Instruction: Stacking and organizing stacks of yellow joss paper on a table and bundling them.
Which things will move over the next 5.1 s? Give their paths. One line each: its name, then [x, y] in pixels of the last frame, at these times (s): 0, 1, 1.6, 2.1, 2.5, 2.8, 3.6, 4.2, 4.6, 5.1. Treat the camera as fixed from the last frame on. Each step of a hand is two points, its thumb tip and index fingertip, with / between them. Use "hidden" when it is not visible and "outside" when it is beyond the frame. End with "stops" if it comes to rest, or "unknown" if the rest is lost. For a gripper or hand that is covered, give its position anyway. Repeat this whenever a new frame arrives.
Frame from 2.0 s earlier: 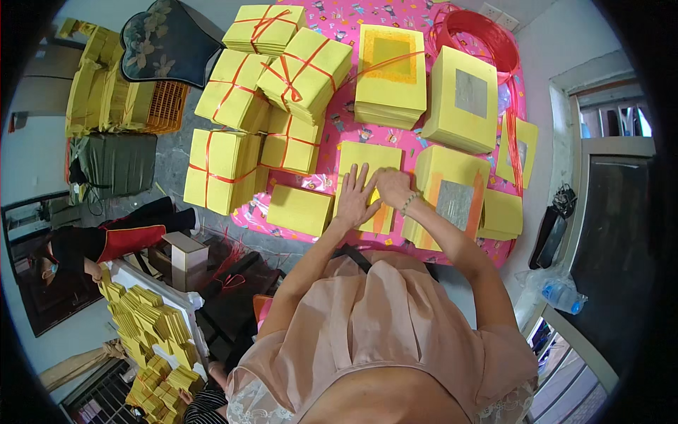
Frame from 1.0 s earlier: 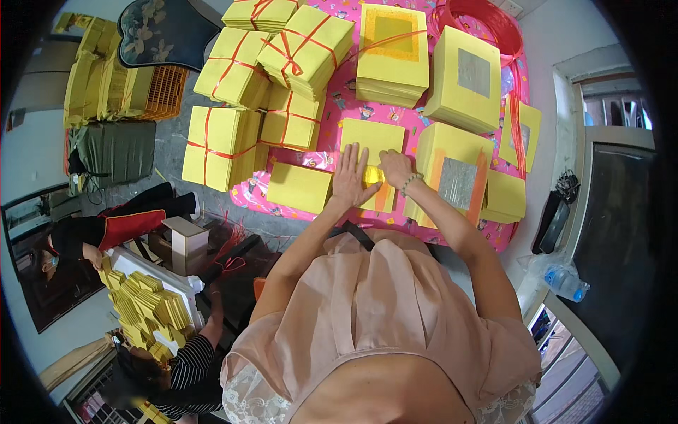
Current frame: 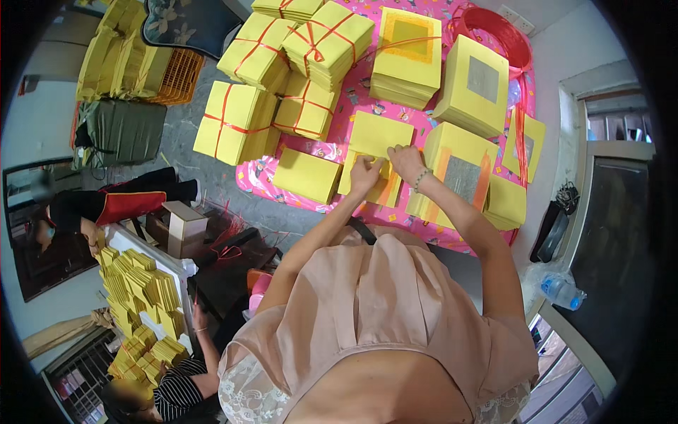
bunch of yellow gold-foil joss paper sheets: [380, 136] [302, 171] stops
left hand: [383, 161]/[375, 159] [298, 184]/[296, 184] [303, 187]/[294, 184] [301, 189]/[271, 186] [308, 191]/[302, 171] [305, 190]/[300, 172] [364, 198]/[367, 185] [364, 196]/[367, 186] [364, 192]/[364, 184] [362, 201]/[368, 183]
right hand: [398, 160]/[396, 154] [384, 192]/[390, 185] [386, 197]/[391, 185] [389, 207]/[388, 186] [392, 201]/[391, 195] [392, 200]/[392, 195] [393, 199]/[393, 195] [391, 199]/[396, 195] [389, 203]/[393, 193] [389, 206]/[390, 188]

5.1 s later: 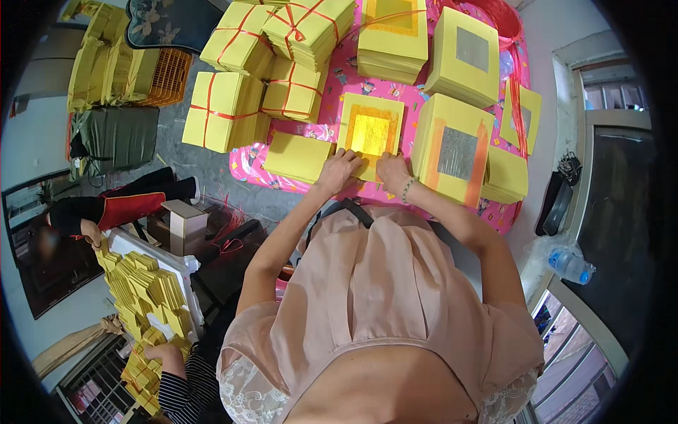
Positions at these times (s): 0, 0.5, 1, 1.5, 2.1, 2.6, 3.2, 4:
bunch of yellow gold-foil joss paper sheets: [370, 135] [369, 133] [368, 132] [369, 133] [370, 133] [370, 133] [371, 127] [370, 119]
left hand: [358, 181]/[362, 162] [357, 179]/[360, 163] [355, 176]/[358, 160] [354, 175]/[357, 162] [355, 174]/[357, 160] [360, 176]/[362, 159] [370, 161]/[374, 134] [381, 152]/[380, 123]
right hand: [386, 185]/[386, 167] [387, 185]/[390, 169] [386, 183]/[392, 170] [382, 182]/[383, 165] [384, 180]/[389, 172] [381, 173]/[387, 167] [386, 142]/[387, 134] [375, 110]/[376, 96]

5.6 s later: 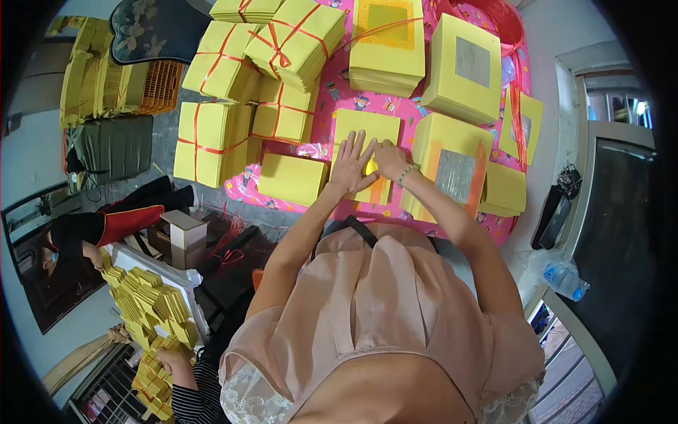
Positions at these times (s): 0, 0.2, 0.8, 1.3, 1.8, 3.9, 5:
bunch of yellow gold-foil joss paper sheets: [368, 132] [367, 131] [367, 132] [367, 129] [375, 140] [293, 178] [292, 176]
left hand: [379, 174]/[375, 139] [380, 172]/[371, 136] [372, 169]/[355, 138] [366, 149]/[355, 149] [372, 157]/[366, 148] [285, 187]/[263, 187] [316, 180]/[306, 162]
right hand: [376, 164]/[379, 150] [372, 155]/[379, 150] [374, 157]/[380, 148] [382, 151]/[380, 145] [385, 156]/[392, 141] [319, 167]/[325, 156] [389, 196]/[391, 188]

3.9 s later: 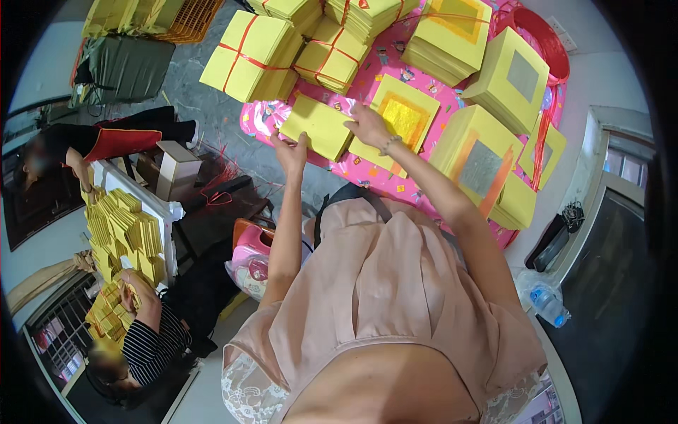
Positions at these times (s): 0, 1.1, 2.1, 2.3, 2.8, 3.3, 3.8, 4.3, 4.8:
bunch of yellow gold-foil joss paper sheets: [398, 120] [398, 120] [395, 122] [394, 121] [399, 110] [400, 104] stops
left hand: [302, 135]/[278, 130] [343, 132]/[338, 111] [377, 163]/[383, 154] [378, 161]/[379, 154] [390, 146]/[405, 124] [399, 146]/[408, 113] [400, 147]/[406, 115] [403, 151]/[404, 117] [402, 153]/[398, 112]
right hand: [344, 124]/[352, 116] [404, 173]/[408, 166] [401, 169]/[407, 166] [401, 171]/[408, 167] [414, 119]/[416, 115] [419, 96]/[422, 89] [412, 98]/[414, 90] [411, 135]/[410, 132] [404, 133]/[409, 132]

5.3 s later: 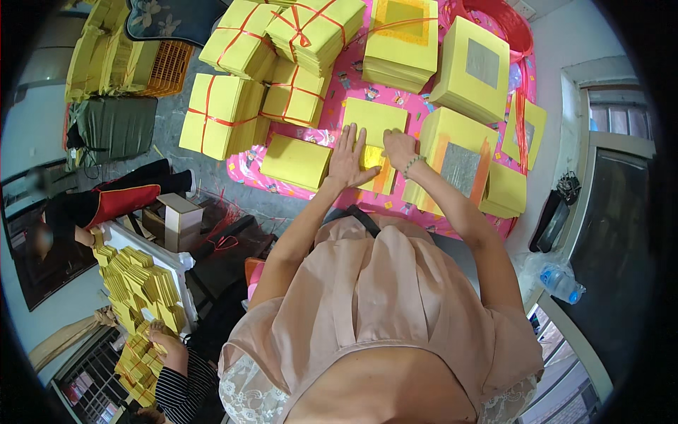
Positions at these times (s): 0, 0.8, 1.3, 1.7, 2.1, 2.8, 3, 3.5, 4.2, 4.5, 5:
bunch of yellow gold-foil joss paper sheets: [375, 123] [370, 127] [295, 159] stops
left hand: [379, 168]/[361, 128] [368, 146]/[366, 148] [287, 173]/[288, 170] [291, 172]/[282, 172] [295, 174]/[262, 168] [316, 173]/[286, 156] [312, 172]/[282, 155] [361, 190]/[364, 175] [358, 184]/[362, 179] [359, 182]/[361, 177] [367, 174]/[373, 153]
right hand: [385, 152]/[390, 139] [386, 155]/[391, 142] [321, 149]/[326, 150] [321, 150]/[325, 148] [321, 153]/[329, 147] [384, 190]/[384, 175] [383, 190]/[383, 179] [386, 188]/[389, 181] [383, 184]/[388, 180] [381, 186]/[386, 180] [387, 146]/[391, 142]

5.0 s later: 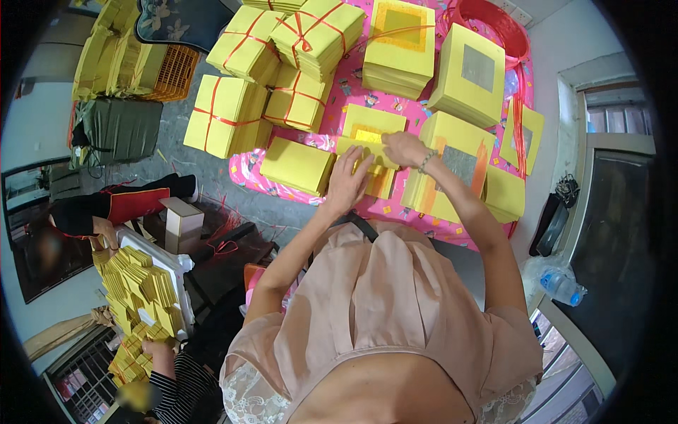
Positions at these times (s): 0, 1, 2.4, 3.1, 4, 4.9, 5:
bunch of yellow gold-foil joss paper sheets: [371, 141] [371, 126] [374, 129] [375, 128] [349, 150] [292, 167] [291, 168]
left hand: [366, 177]/[372, 156] [379, 165]/[382, 138] [380, 170]/[358, 136] [374, 172]/[362, 142] [347, 169]/[344, 166] [289, 181]/[273, 178] [290, 181]/[269, 179]
right hand: [386, 151]/[390, 148] [379, 121]/[380, 113] [378, 153]/[386, 152] [389, 148]/[389, 141] [379, 140]/[384, 129] [310, 158]/[313, 147] [311, 159]/[314, 147]

